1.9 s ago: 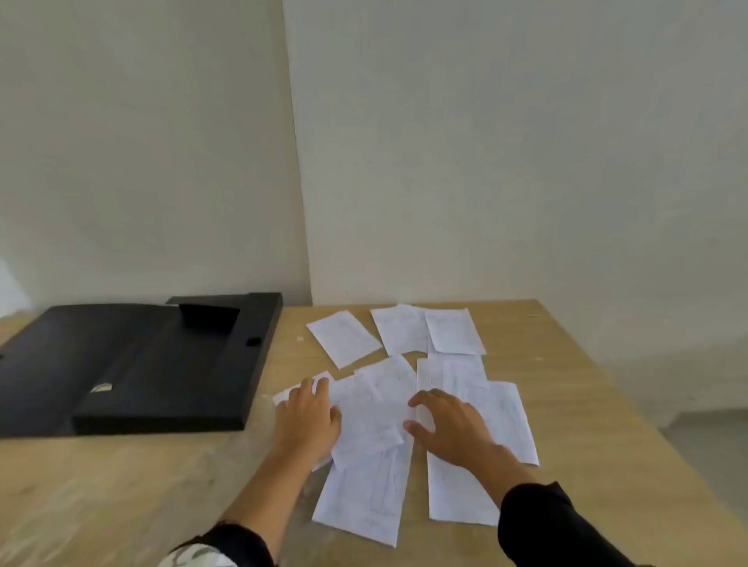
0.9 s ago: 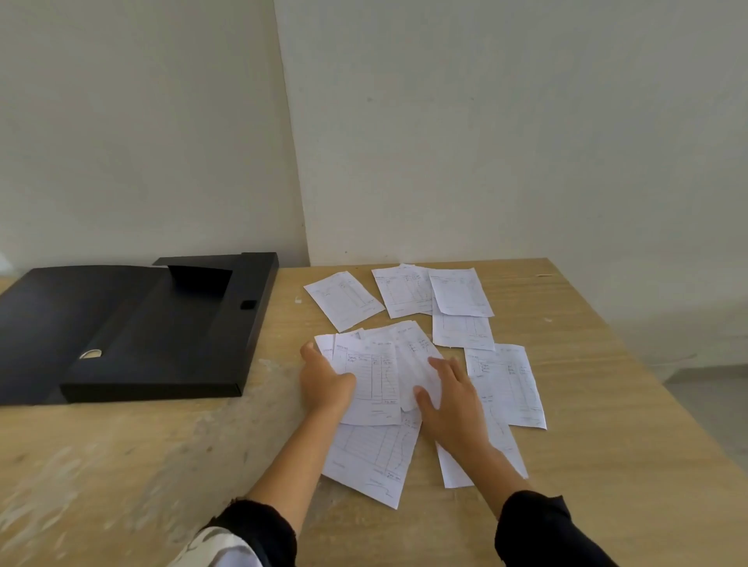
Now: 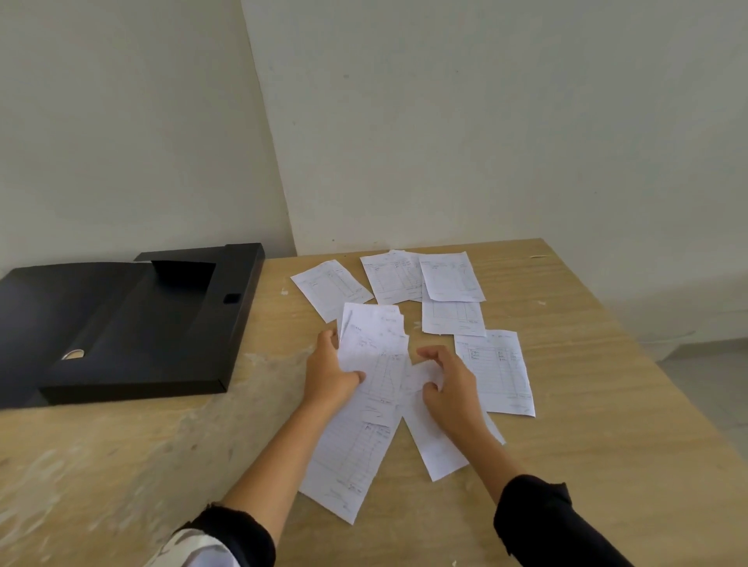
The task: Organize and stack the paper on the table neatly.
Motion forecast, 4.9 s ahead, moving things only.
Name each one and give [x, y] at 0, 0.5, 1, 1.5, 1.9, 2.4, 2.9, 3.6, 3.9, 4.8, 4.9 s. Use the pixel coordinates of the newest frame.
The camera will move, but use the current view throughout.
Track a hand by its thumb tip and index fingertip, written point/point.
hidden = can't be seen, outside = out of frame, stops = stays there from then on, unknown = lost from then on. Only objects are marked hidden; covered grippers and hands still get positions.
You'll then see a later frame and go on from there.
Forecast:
stack of white paper receipts: [373, 357] [342, 356] [314, 299] [376, 331] [418, 347] [463, 369] [485, 338] [419, 302] [394, 296] [378, 298] [377, 295]
white paper receipt: [348, 465] [348, 465] [345, 405] hidden hidden hidden hidden hidden hidden hidden hidden
white paper receipt: [442, 427] [410, 416] [392, 357] hidden hidden hidden hidden hidden hidden hidden hidden
white paper receipt: [496, 372] [496, 372] [496, 372] [496, 372] [496, 372] [503, 328] hidden hidden hidden hidden hidden
white paper receipt: [331, 289] [331, 289] [331, 289] [331, 289] [331, 289] [331, 289] [331, 289] [330, 278] [342, 264] hidden hidden
white paper receipts: [423, 278] [423, 278] [423, 278] [423, 278] [423, 278] [423, 278] [423, 278] [413, 257] [397, 255] hidden hidden
left hand: [362, 371]/[339, 330] [328, 358]/[322, 343] [311, 316]/[292, 305] [347, 335]/[349, 322] [391, 348]/[396, 328] [427, 341]/[439, 313] [424, 324]/[423, 312] [368, 293]/[353, 289] [359, 287]/[346, 286] [370, 298]/[359, 283] [364, 291]/[358, 277]
right hand: [433, 387]/[418, 353] [410, 390]/[433, 357] [383, 350]/[380, 350] [433, 328]/[421, 314] [431, 338]/[440, 329] [479, 361]/[498, 346] [514, 336]/[514, 316] [443, 291]/[462, 277] [416, 281]/[443, 267] [388, 285]/[399, 272] [388, 289]/[392, 280]

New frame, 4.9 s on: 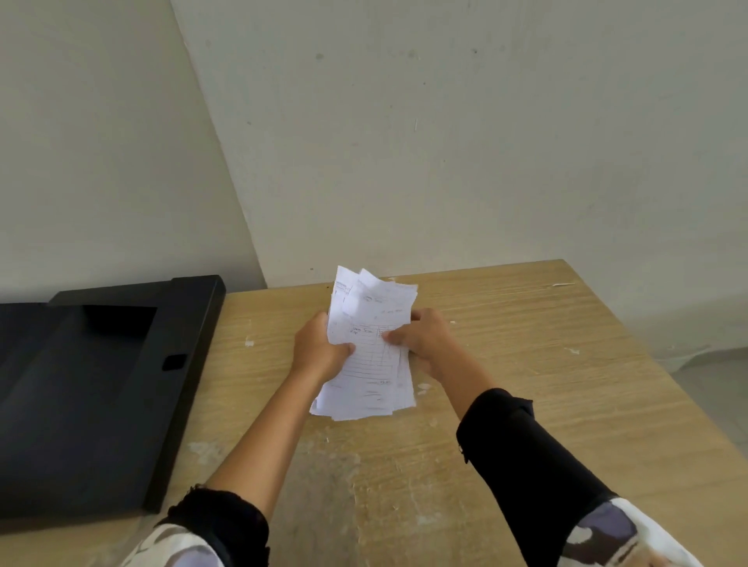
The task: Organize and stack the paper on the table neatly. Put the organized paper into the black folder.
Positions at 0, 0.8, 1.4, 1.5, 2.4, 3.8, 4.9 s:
stack of white paper receipts: [368, 347] [367, 342] [360, 353] [356, 354] [366, 347] [325, 344] [92, 380]
left hand: [352, 343]/[344, 323] [340, 345]/[322, 309] [350, 358]/[332, 316] [350, 356]/[335, 320] [346, 351]/[340, 333] [297, 369]/[303, 352] [99, 383]/[89, 374]
right hand: [383, 339]/[388, 325] [406, 348]/[409, 291] [401, 346]/[372, 292] [400, 346]/[370, 289] [406, 354]/[394, 319] [364, 358]/[355, 354] [133, 388]/[153, 362]

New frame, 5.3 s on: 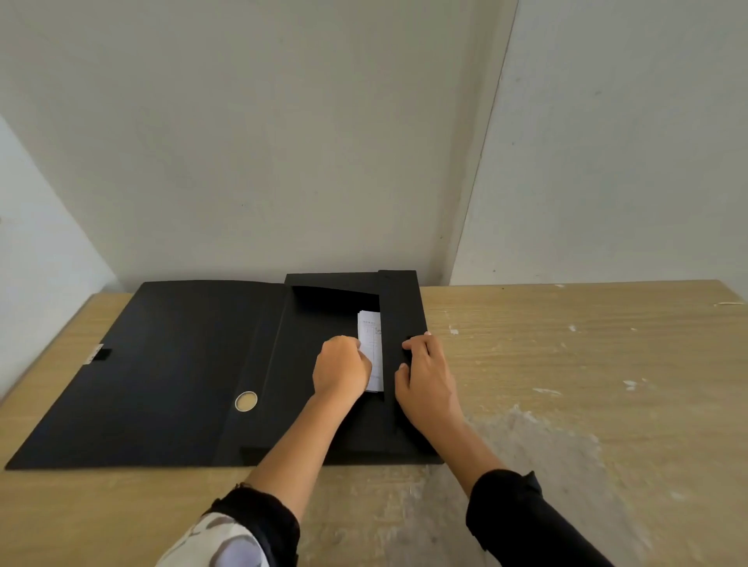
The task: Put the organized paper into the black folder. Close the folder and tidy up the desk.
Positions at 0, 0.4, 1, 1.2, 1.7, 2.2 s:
black box folder: [271, 372] [271, 372] [292, 346] [315, 350] [362, 344] [349, 346]
left hand: [352, 349]/[365, 356] [260, 423]/[224, 415] [206, 437]/[157, 436] [206, 439]/[207, 417] [276, 455]/[294, 416] [300, 452]/[306, 412]
right hand: [403, 360]/[405, 339] [357, 409]/[349, 395] [354, 422]/[357, 398] [373, 402]/[363, 389] [438, 334]/[434, 312] [403, 378]/[412, 348]

